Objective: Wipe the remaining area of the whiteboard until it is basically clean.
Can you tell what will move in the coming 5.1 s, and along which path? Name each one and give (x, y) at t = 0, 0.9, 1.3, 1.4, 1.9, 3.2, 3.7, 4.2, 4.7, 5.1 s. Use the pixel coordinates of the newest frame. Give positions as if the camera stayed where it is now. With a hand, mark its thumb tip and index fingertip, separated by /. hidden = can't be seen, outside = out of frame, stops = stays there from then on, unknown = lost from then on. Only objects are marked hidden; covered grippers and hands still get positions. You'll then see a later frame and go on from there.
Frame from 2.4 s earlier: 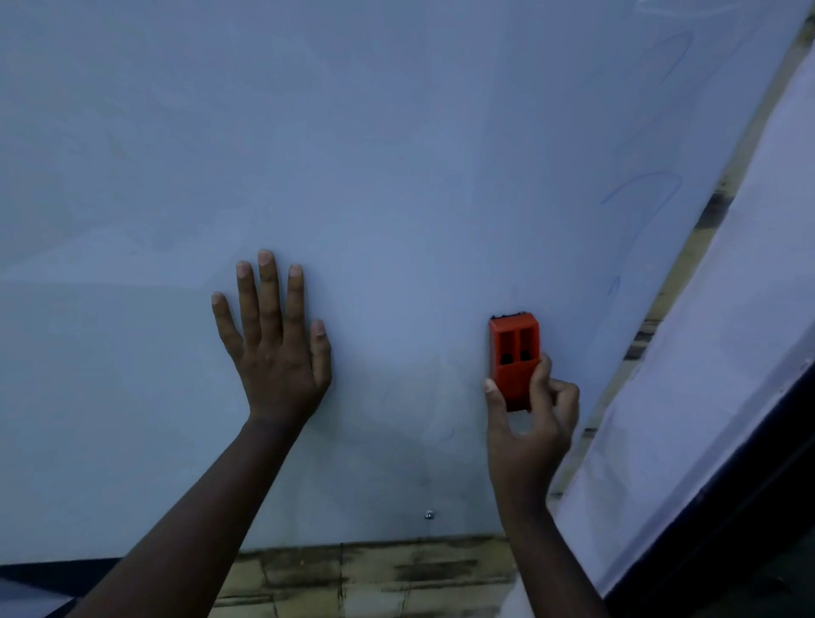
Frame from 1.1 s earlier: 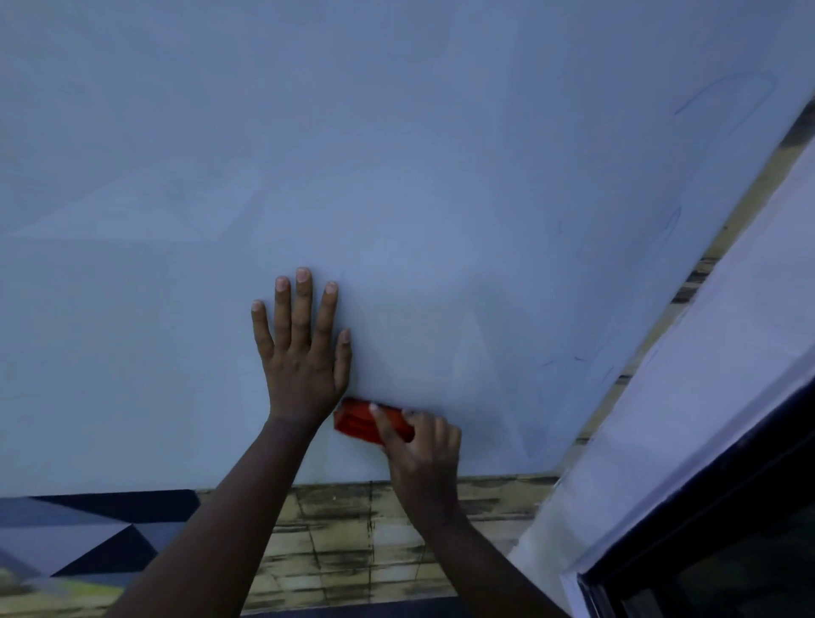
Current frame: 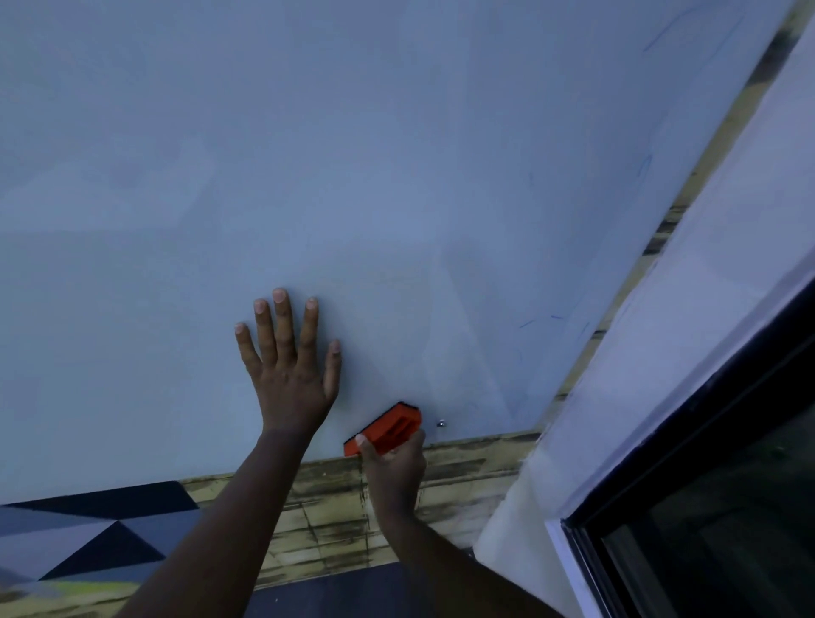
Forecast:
red whiteboard eraser: (385, 431) (464, 442) (408, 447) (447, 444) (495, 386) (538, 338) (568, 318) (525, 320) (584, 287) (507, 277)
left hand: (329, 338)/(297, 297) (339, 355)/(302, 317) (338, 367)/(306, 329) (336, 377)/(305, 338) (352, 391)/(331, 356) (446, 336)/(425, 290) (439, 267)/(426, 213) (435, 242)/(424, 181) stops
right hand: (354, 436)/(396, 430) (456, 440)/(458, 448) (409, 446)/(412, 452) (445, 444)/(444, 451) (470, 401)/(507, 385) (517, 345)/(562, 330) (563, 322)/(601, 304) (500, 338)/(549, 305) (577, 291)/(635, 265) (489, 298)/(540, 242)

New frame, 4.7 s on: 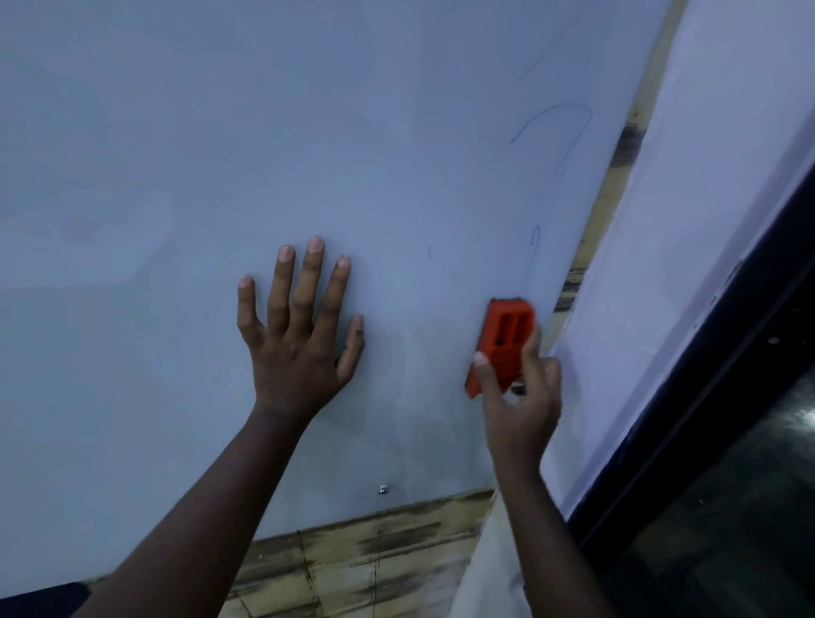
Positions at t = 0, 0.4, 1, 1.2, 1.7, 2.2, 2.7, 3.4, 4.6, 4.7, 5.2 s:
red whiteboard eraser: (500, 347) (419, 342) (535, 256) (398, 282) (574, 202) (445, 160) (614, 86) outside outside outside outside
left hand: (347, 311)/(324, 258) (348, 311)/(324, 257) (293, 160)/(267, 65) (298, 166)/(270, 68) (298, 168)/(270, 70) (322, 24)/outside outside outside unknown
right hand: (492, 351)/(546, 323) (402, 363)/(448, 307) (509, 248)/(563, 230) (374, 309)/(424, 242) (561, 196)/(620, 167) (420, 184)/(489, 99) (609, 63)/(712, 25) outside outside outside outside

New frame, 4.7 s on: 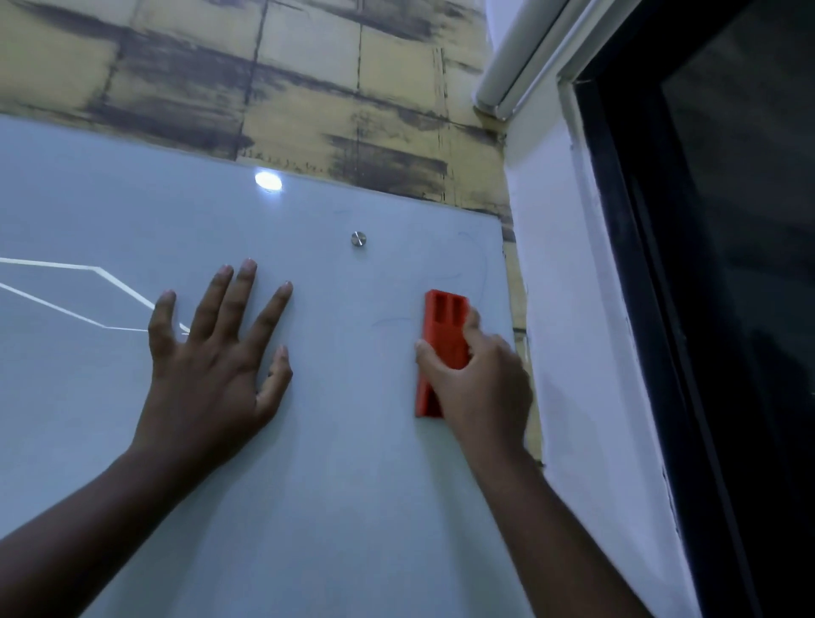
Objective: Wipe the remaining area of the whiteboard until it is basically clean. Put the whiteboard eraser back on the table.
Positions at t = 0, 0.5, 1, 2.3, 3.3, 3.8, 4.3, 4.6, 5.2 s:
red whiteboard eraser: (443, 353) (429, 317) (443, 240) (399, 316) outside hidden hidden hidden hidden
left hand: (274, 349)/(270, 282) (275, 346)/(266, 281) (302, 304)/(289, 246) (188, 396)/(186, 328) unknown
right hand: (423, 339)/(466, 312) (417, 307)/(455, 262) (433, 236)/(463, 203) (387, 334)/(422, 286) unknown

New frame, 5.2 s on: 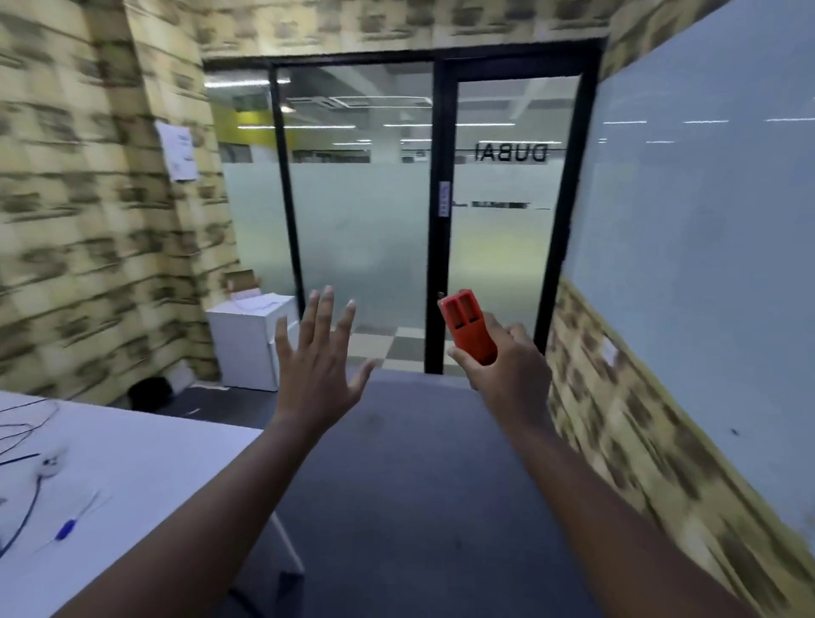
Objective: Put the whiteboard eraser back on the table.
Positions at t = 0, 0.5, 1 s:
red whiteboard eraser: (469, 330) (350, 324) (266, 372)
left hand: (366, 359)/(343, 303) (277, 355)/(246, 322) (225, 415)/(197, 395)
right hand: (450, 352)/(486, 312) (334, 336)/(353, 307) (255, 376)/(271, 370)

